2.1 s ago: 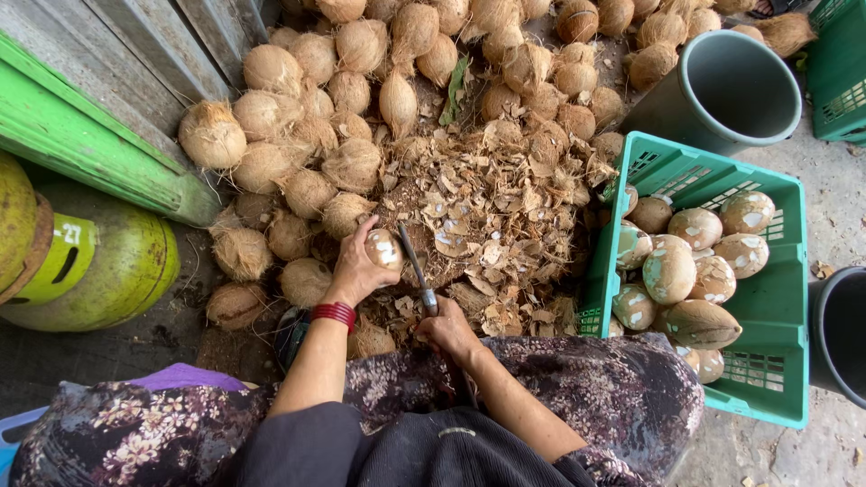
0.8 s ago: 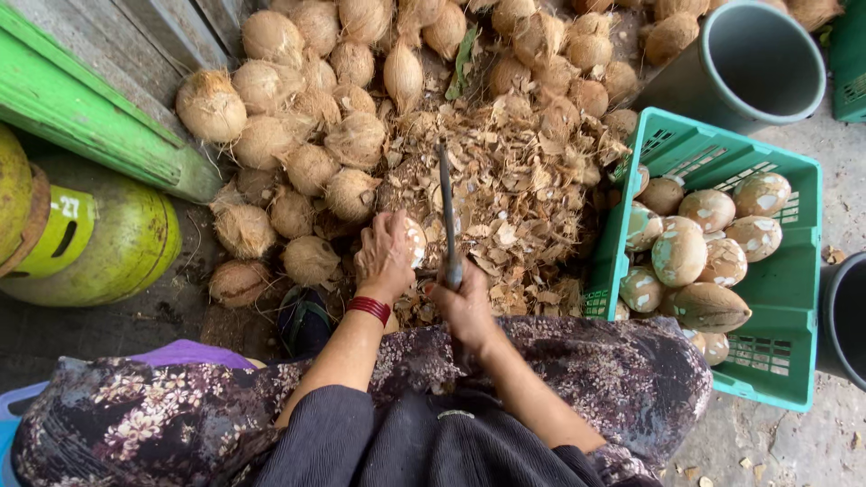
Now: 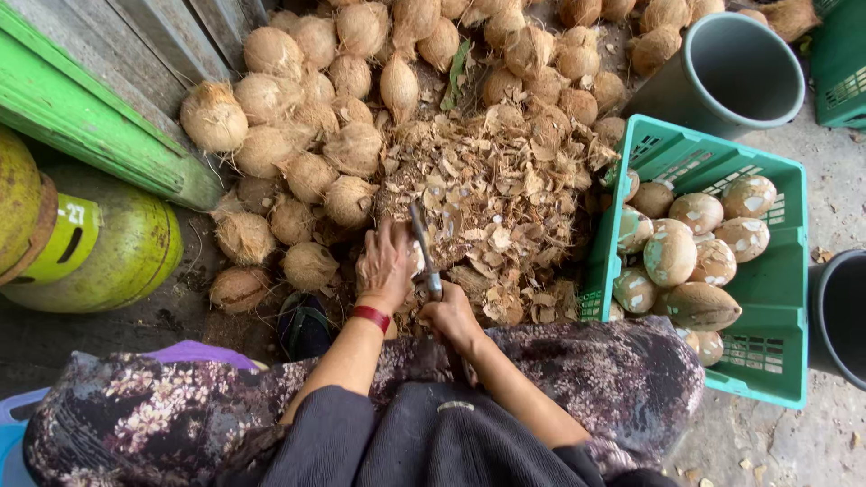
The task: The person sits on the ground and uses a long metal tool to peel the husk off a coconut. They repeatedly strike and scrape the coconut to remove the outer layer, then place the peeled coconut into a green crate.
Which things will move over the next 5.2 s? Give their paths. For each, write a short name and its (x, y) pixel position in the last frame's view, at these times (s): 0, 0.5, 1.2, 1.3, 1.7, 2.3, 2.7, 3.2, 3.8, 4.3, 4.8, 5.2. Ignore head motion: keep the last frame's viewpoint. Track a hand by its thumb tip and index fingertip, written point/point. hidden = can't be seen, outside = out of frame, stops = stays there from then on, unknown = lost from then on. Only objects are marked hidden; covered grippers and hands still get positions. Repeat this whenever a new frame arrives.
small peeled coconut: (398, 254) (402, 259) (382, 247) (384, 244) (393, 232) (393, 240) (393, 232) (389, 232) (392, 244) (392, 254) (395, 262) (394, 249)
machete with wooden handle: (430, 271) (435, 277) (437, 280) (433, 280) (427, 258) (426, 271) (446, 246) (436, 247) (424, 262) (437, 259) (426, 280) (432, 272)
left hand: (394, 266)/(400, 228) (404, 267)/(399, 232) (405, 267)/(369, 218) (406, 272)/(374, 218) (399, 269)/(393, 219) (408, 264)/(401, 222) (403, 263)/(395, 223) (402, 258)/(390, 212) (401, 271)/(383, 220) (390, 268)/(393, 227) (416, 284)/(382, 219) (409, 279)/(391, 223)
right hand: (423, 314)/(427, 306) (421, 318)/(426, 315) (426, 321)/(433, 316) (423, 321)/(430, 316) (426, 293)/(432, 290) (416, 301)/(422, 294) (430, 288)/(439, 289) (427, 291)/(436, 287) (418, 307)/(422, 301) (433, 306)/(435, 297) (426, 316)/(419, 296) (424, 306)/(425, 284)

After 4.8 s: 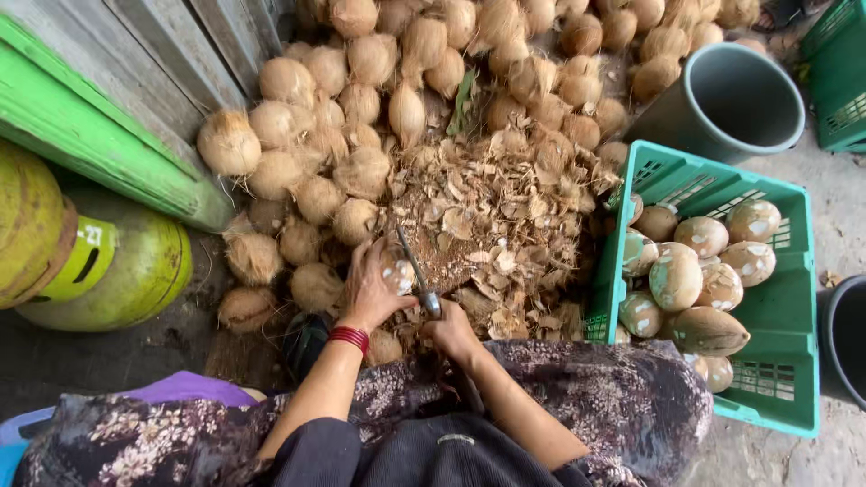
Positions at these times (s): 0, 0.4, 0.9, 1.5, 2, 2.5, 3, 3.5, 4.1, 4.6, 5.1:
small peeled coconut: (395, 272) (394, 259) (389, 257) (381, 263) (387, 262) (386, 260) (389, 256) (389, 256) (384, 256) (384, 252) (381, 250)
machete with wooden handle: (426, 291) (432, 283) (428, 271) (439, 287) (407, 293) (430, 282) (419, 283) (434, 284) (416, 279) (422, 274) (423, 266)
left hand: (416, 294)/(382, 229) (409, 290)/(391, 233) (399, 290)/(383, 229) (396, 288)/(371, 231) (408, 266)/(383, 244) (395, 300)/(382, 234) (406, 284)/(378, 232) (395, 291)/(385, 235) (395, 287)/(378, 231) (395, 286)/(380, 228) (389, 277)/(377, 233)
right hand: (425, 327)/(419, 306) (424, 317)/(425, 295) (425, 318)/(420, 304) (439, 325)/(441, 319) (423, 328)/(415, 310) (425, 320)/(424, 314) (409, 319)/(411, 311) (422, 319)/(429, 314) (410, 313)/(405, 294) (412, 304)/(413, 296) (417, 317)/(426, 307)

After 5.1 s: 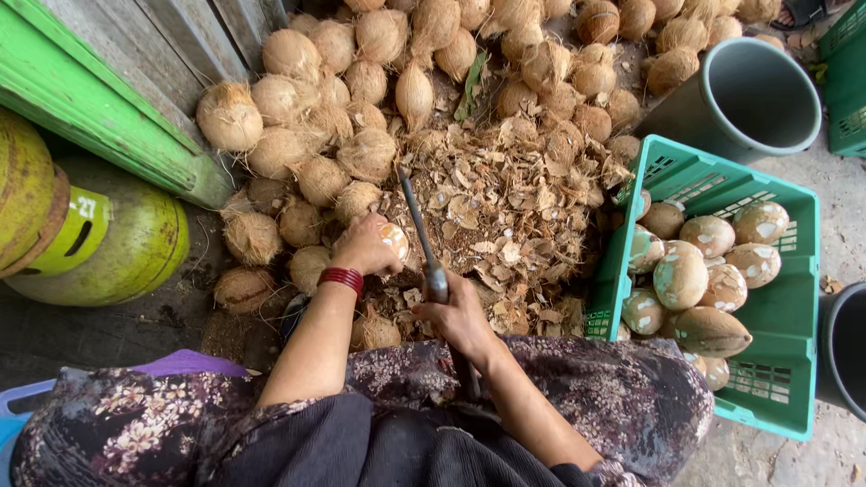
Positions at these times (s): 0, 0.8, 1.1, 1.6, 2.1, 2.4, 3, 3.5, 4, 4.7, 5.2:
machete with wooden handle: (432, 262) (428, 277) (447, 270) (438, 273) (440, 265) (436, 276) (433, 272) (429, 267) (439, 271) (432, 279) (430, 294)
left hand: (395, 272)/(385, 226) (388, 274)/(377, 217) (405, 267)/(369, 214) (407, 283)/(391, 227) (406, 279)/(391, 222) (407, 274)/(395, 221) (398, 282)/(391, 226) (398, 282)/(384, 225) (400, 276)/(391, 221) (401, 283)/(391, 225) (413, 276)/(390, 221)
right hand: (423, 314)/(433, 304) (422, 315)/(426, 316) (434, 311)/(436, 308) (423, 302)/(432, 300) (426, 307)/(434, 302) (427, 315)/(430, 313) (420, 317)/(432, 313) (413, 314)/(428, 308) (431, 316)/(436, 307) (425, 311)/(432, 307) (423, 332)/(419, 323)

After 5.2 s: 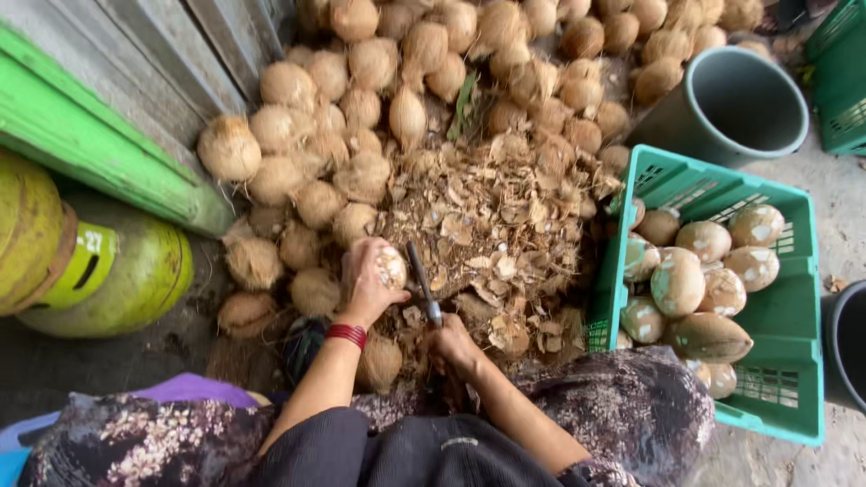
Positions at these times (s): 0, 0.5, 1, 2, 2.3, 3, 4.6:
small peeled coconut: (387, 268) (395, 268) (401, 267) (400, 256) (377, 248) (349, 264) hidden
machete with wooden handle: (429, 300) (426, 292) (441, 286) (443, 283) (429, 284) (410, 285) (469, 270)
left hand: (412, 283)/(389, 229) (391, 280)/(389, 238) (407, 280)/(403, 234) (411, 282)/(401, 230) (402, 270)/(366, 223) (355, 268)/(334, 250) unknown
right hand: (423, 337)/(419, 329) (417, 332)/(420, 319) (430, 325)/(439, 319) (423, 323)/(431, 322) (424, 329)/(427, 321) (404, 328)/(412, 320) (448, 310)/(455, 304)

